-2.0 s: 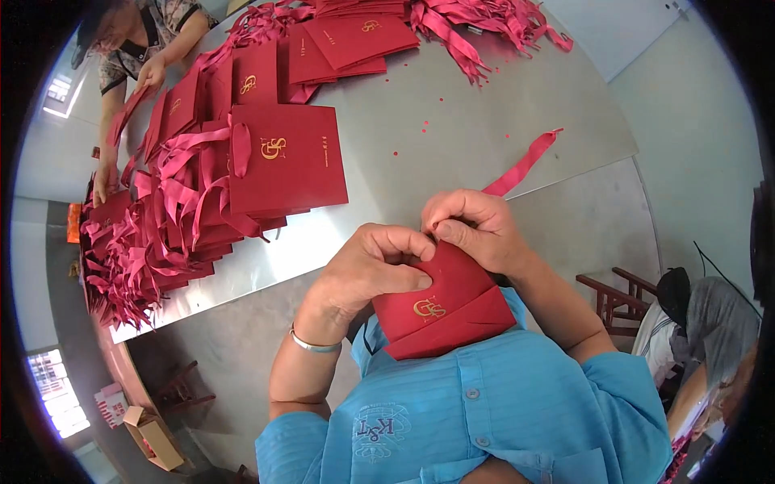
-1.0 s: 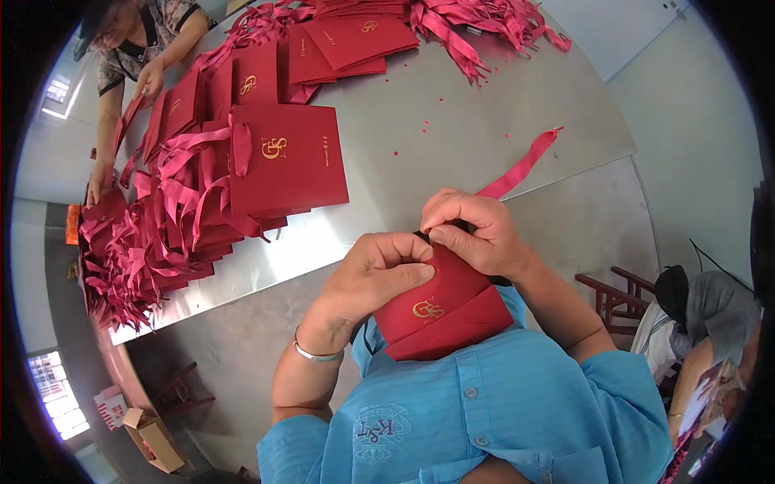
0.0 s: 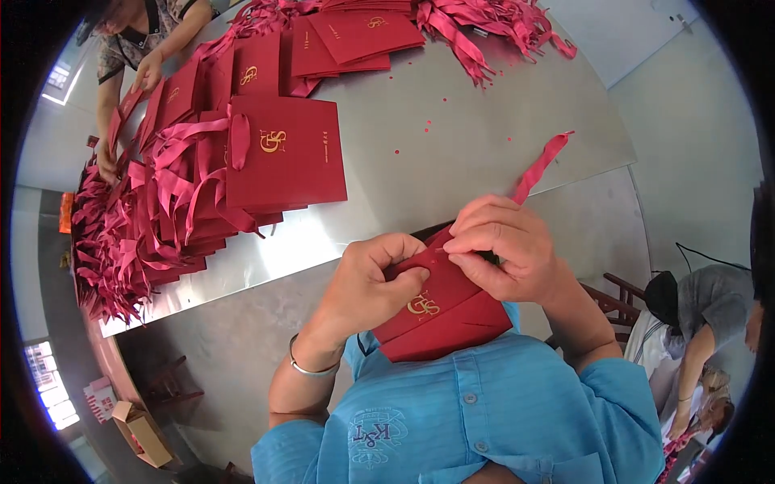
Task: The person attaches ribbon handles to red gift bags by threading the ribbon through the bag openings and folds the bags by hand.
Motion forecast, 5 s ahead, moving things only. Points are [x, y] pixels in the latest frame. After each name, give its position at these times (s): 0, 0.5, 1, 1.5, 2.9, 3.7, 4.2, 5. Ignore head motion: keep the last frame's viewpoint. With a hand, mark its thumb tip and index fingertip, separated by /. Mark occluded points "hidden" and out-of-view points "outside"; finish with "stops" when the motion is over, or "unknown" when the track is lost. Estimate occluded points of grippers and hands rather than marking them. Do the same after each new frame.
red paper gift bag with gold logo: [440, 305] [437, 306] [436, 307] [436, 308] [446, 307] [465, 311] [455, 299] [449, 289]
pink satin ribbon: [524, 189] [519, 190] [516, 195] [512, 197] [494, 229] [500, 250] [493, 241] [477, 238]
left hand: [423, 272]/[428, 266] [422, 268]/[431, 263] [428, 270]/[432, 262] [425, 266]/[434, 259] [425, 272]/[437, 253] [441, 282]/[438, 273] [440, 257]/[440, 248] [433, 242]/[432, 225]
right hand: [459, 247]/[453, 246] [460, 258]/[456, 262] [465, 264]/[461, 267] [453, 259]/[449, 256] [458, 239]/[453, 229] [455, 265]/[416, 262] [416, 162]/[406, 149] [484, 249]/[477, 211]

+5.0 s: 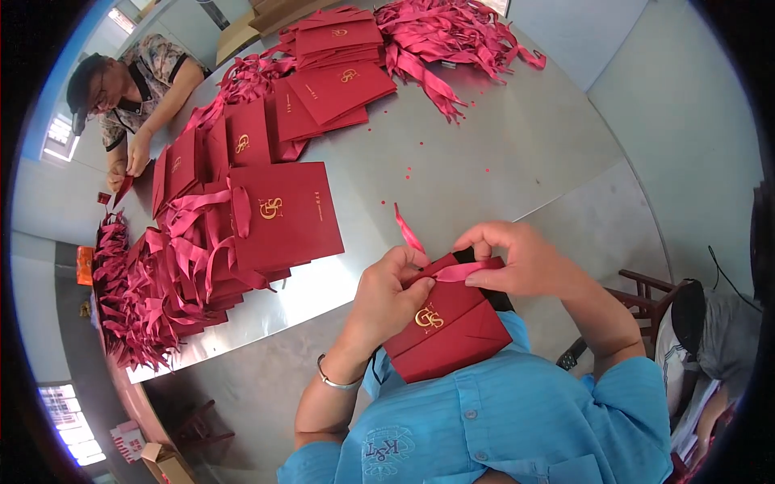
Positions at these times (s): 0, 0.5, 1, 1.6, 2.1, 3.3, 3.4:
pink satin ribbon: [466, 271] [488, 263] [477, 262] [456, 277] [424, 247] [428, 227] [429, 226]
left hand: [427, 279]/[424, 264] [431, 276]/[429, 269] [429, 276]/[431, 269] [430, 275]/[438, 269] [440, 282]/[440, 275] [429, 268]/[442, 266] [429, 267]/[443, 265]
right hand: [474, 280]/[463, 246] [556, 292]/[527, 253] [553, 236]/[527, 239] [571, 252]/[550, 301] [431, 119]/[403, 153] [411, 118]/[392, 136] [410, 117]/[390, 136]

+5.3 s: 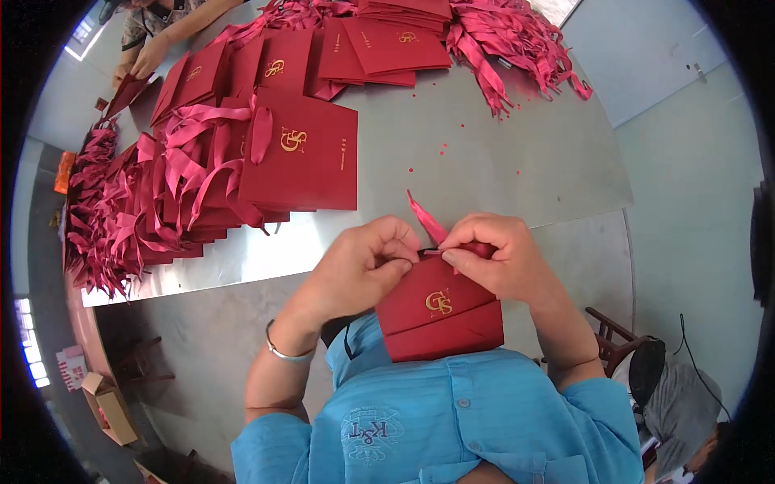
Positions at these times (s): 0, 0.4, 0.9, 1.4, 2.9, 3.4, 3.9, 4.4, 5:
red paper gift bag with gold logo: [440, 307] [436, 309] [434, 313] [427, 312] stops
pink satin ribbon: [446, 240] [445, 245] [439, 246] [435, 247] [416, 254] [419, 250] stops
left hand: [404, 269]/[415, 251] [383, 289]/[398, 268] [393, 295]/[407, 282] [394, 294]/[406, 280] [387, 311]/[403, 298] [391, 291]/[403, 292] [395, 275]/[412, 281] [393, 295]/[409, 289] [396, 300]/[409, 291]
right hand: [449, 256]/[446, 250] [448, 260]/[446, 255] [441, 266]/[440, 258] [435, 266]/[434, 259] [424, 273]/[422, 265] [428, 268]/[429, 261] [430, 261]/[431, 255] [426, 266]/[428, 259] [425, 266]/[427, 258]

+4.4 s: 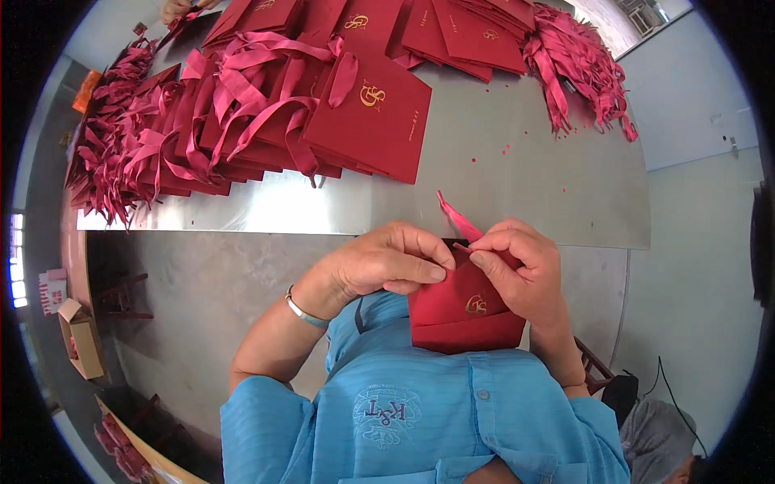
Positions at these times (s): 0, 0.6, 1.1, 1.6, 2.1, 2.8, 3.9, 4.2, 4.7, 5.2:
pink satin ribbon: [473, 236] [473, 237] [475, 234] [485, 237] [486, 239] [489, 237] [489, 229] [503, 260] [486, 252] [476, 249]
left hand: [436, 277]/[452, 274] [437, 282]/[452, 275] [432, 284]/[445, 272] [444, 273]/[444, 273] [442, 266]/[444, 267] [439, 276]/[447, 264] [442, 261]/[456, 263] stops
right hand: [474, 255]/[479, 249] [473, 254]/[478, 248] [477, 251]/[481, 244] [481, 257]/[489, 248] [483, 258]/[491, 249] [472, 273]/[472, 273] [462, 269]/[467, 259] [521, 278]/[494, 227] [508, 257]/[460, 245] [491, 209]/[466, 187]

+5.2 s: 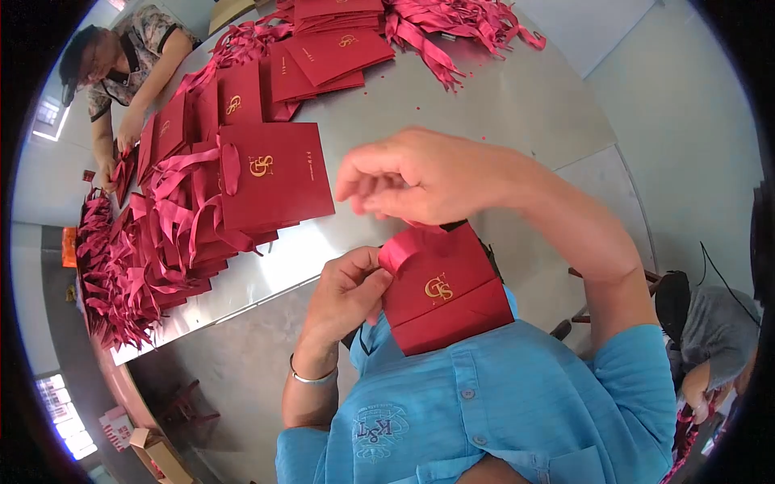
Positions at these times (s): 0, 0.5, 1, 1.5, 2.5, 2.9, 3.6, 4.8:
pink satin ribbon: [415, 242] [437, 291] [413, 306] [417, 320] [424, 275] [430, 283] [441, 293] [436, 280]
left hand: [387, 273]/[398, 273] [390, 278]/[392, 273] [383, 292]/[378, 282] [380, 292]/[375, 279] [389, 283]/[389, 264] [390, 291]/[392, 274] [400, 296]/[402, 281] [399, 291]/[398, 275]
right hand: [381, 210]/[351, 204] [412, 269]/[377, 255] [403, 287]/[368, 266] [403, 287]/[365, 273] [445, 266]/[418, 262] [415, 235]/[389, 232] [409, 241]/[399, 242] [442, 208]/[449, 209]

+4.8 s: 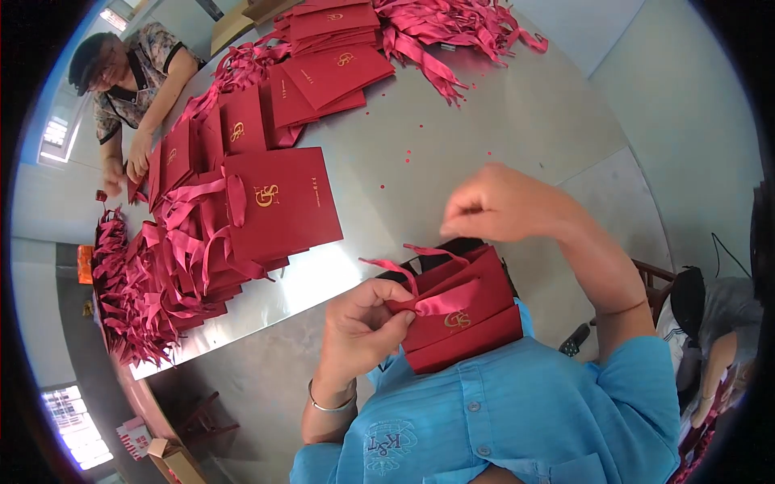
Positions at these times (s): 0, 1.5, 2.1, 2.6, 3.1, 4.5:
red paper gift bag with gold logo: [460, 313] [418, 237] [424, 242] [420, 241] [415, 236] [405, 240]
pink satin ribbon: [446, 301] [424, 199] [442, 205] [440, 199] [422, 193] [423, 202]
left hand: [410, 314]/[407, 298] [442, 238]/[394, 182] [428, 190]/[437, 188] [422, 186]/[435, 181] [401, 225]/[395, 194] [448, 245]/[442, 217]
right hand: [450, 229]/[458, 229] [456, 179]/[459, 180] [455, 180]/[457, 175] [465, 160]/[475, 156] [452, 212]/[452, 201] [453, 182]/[449, 169]

